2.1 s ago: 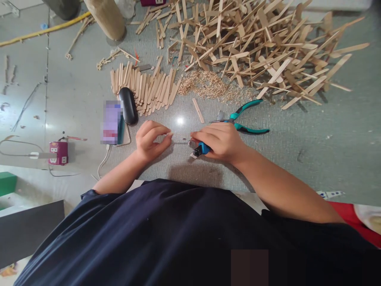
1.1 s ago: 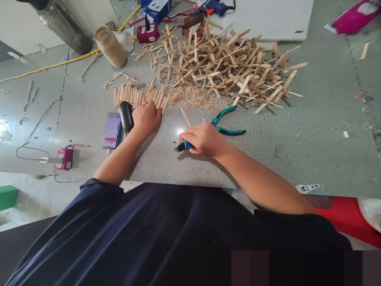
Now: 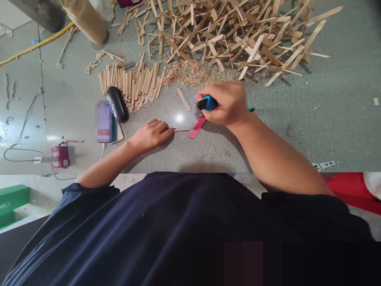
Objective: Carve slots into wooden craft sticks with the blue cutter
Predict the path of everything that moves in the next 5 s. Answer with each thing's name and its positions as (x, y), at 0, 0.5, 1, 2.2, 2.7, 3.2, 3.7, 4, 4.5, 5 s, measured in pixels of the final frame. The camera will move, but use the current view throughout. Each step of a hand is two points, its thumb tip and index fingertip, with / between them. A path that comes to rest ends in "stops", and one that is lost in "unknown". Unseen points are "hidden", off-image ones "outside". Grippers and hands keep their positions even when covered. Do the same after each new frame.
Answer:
blue utility cutter: (208, 103) (208, 104) (177, 96) (198, 117) (200, 100) (188, 122) (175, 124) (170, 123) (174, 125) (185, 135)
plain wooden craft stick: (177, 130) (186, 118) (184, 116) (173, 80) (163, 137) (169, 137) (170, 136) (169, 136) (169, 136) (165, 135)
slotted wooden craft stick: (184, 99) (184, 99) hidden hidden (186, 111) (182, 114) hidden hidden hidden (183, 110)
pink folding knife: (198, 127) (206, 126) (206, 129) (200, 133) (197, 116) stops
left hand: (166, 131)/(170, 133) (177, 118)/(178, 121) (176, 116)/(177, 119) (161, 86)/(166, 90) (151, 136)/(154, 137) (164, 168)/(171, 144) (167, 168)/(174, 145) (167, 169)/(173, 146) (165, 166)/(172, 144) (165, 159)/(169, 139)
right hand: (200, 99)/(194, 100) (201, 102)/(194, 99) (165, 98)/(181, 99) (198, 118)/(197, 118) (194, 107)/(190, 90) (175, 131)/(181, 92) (165, 115)/(166, 116) (158, 117)/(166, 116) (166, 115)/(169, 118) (166, 139)/(177, 126)

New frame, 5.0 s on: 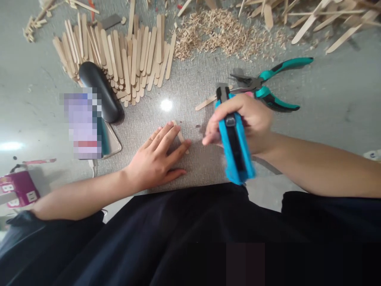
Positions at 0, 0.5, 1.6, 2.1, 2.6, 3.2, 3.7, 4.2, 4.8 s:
blue utility cutter: (233, 139) (249, 144) (244, 152) (236, 155) (236, 154) (236, 154) (235, 157) stops
left hand: (183, 169)/(189, 142) (183, 172)/(185, 144) (183, 175)/(196, 139) (184, 176)/(196, 138) (184, 175)/(194, 138) (183, 174)/(194, 139) (184, 174)/(195, 139) stops
right hand: (198, 148)/(209, 124) (204, 142)/(201, 118) (196, 142)/(192, 135) (193, 143)/(189, 141) (193, 142)/(189, 136) (189, 145)/(191, 130) (192, 145)/(187, 135) stops

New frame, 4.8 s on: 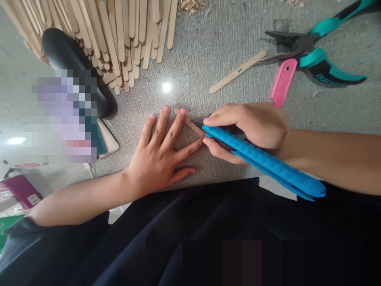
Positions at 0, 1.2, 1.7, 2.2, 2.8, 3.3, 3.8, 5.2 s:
blue utility cutter: (262, 159) (287, 146) (279, 151) (271, 155) (257, 155) (260, 155) (248, 159) (245, 158)
right hand: (202, 142)/(199, 131) (207, 130)/(203, 122) unknown

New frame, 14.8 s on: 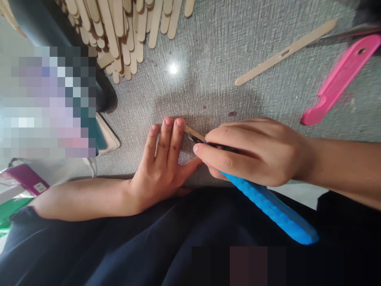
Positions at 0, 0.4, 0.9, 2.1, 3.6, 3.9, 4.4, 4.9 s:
blue utility cutter: (259, 193) (258, 196) (260, 195) (267, 194) (272, 196) (273, 197) stops
left hand: (194, 165)/(208, 138) (191, 162)/(210, 137) (192, 162)/(213, 138) (190, 159)/(210, 136) (188, 161)/(222, 141) (189, 160)/(220, 137) (188, 159)/(224, 142) (192, 187)/(208, 149)
right hand: (209, 155)/(193, 154) (208, 157)/(189, 151) (210, 156)/(188, 151) (213, 156)/(193, 148) (216, 158)/(199, 150) (219, 159)/(197, 151) (218, 156)/(200, 150) (213, 153)/(209, 159)

